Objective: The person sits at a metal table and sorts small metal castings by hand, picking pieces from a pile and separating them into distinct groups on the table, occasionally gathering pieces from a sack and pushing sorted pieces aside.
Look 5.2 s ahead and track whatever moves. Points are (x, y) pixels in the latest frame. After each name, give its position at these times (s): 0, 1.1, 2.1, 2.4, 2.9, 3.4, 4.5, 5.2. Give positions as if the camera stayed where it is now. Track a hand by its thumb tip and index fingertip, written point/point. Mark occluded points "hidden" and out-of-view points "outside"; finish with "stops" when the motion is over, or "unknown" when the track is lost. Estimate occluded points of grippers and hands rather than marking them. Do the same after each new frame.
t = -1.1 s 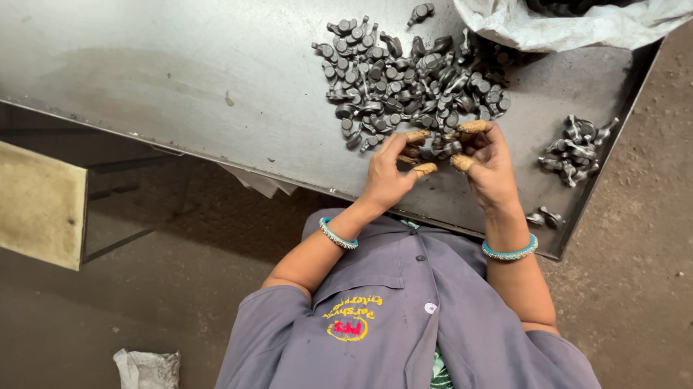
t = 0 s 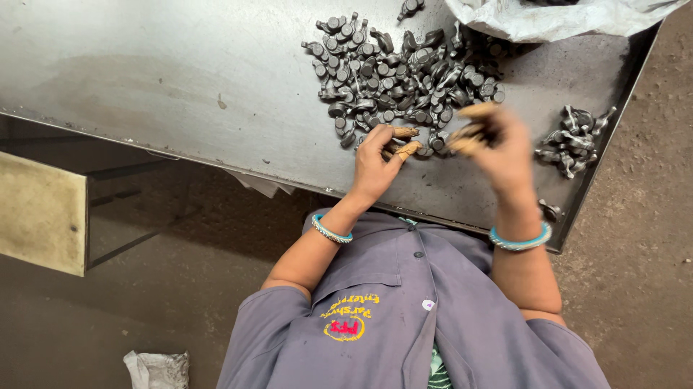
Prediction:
handful of small metal castings: (482, 132) (479, 164) (499, 127) (464, 135) (458, 150) (461, 181) (426, 162) (465, 102)
few dark metal castings: (395, 147) (412, 157) (407, 154) (413, 158) (426, 156) hidden hidden hidden
left hand: (411, 147)/(410, 132) (417, 165)/(420, 141) (416, 165)/(414, 141) (415, 169)/(414, 147) (441, 170)/(435, 147) (434, 177)/(432, 168) (552, 377)/(550, 371) (547, 341)/(552, 335)
right hand: (450, 143)/(462, 112) (491, 153)/(478, 144) (497, 126)/(509, 112) (443, 147)/(459, 128) (465, 151)/(479, 140) (460, 170)/(459, 164) (434, 157)/(431, 144) (467, 100)/(473, 85)

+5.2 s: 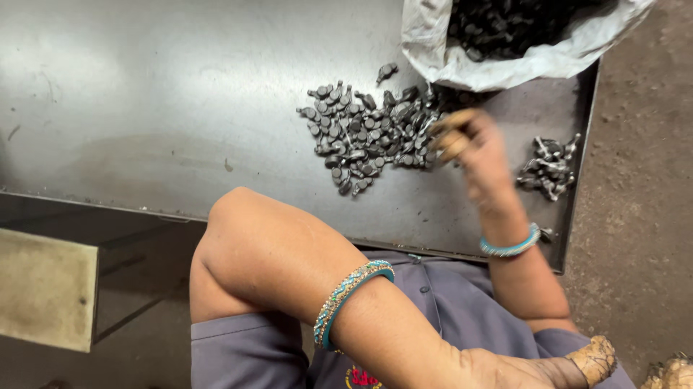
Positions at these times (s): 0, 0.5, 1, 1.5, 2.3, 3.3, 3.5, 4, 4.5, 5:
bunch of small metal castings: hidden hidden hidden hidden hidden hidden hidden (416, 188) (430, 167) (431, 192)
left hand: (564, 363)/(566, 355) (562, 348)/(568, 342) (564, 356)/(573, 348) (592, 363)/(614, 357) (366, 201)/(329, 142) (391, 186)/(349, 137) (391, 183)/(352, 135) (390, 187)/(358, 143) (413, 200)/(425, 176) (437, 229)/(431, 206)
right hand: (448, 141)/(451, 127) (368, 220)/(365, 211) (349, 230)/(342, 206) (351, 228)/(340, 202) (393, 187)/(393, 164) (429, 204)/(417, 184) (426, 199)/(414, 181) (426, 197)/(416, 178) (446, 173)/(438, 153) (461, 159)/(441, 168)

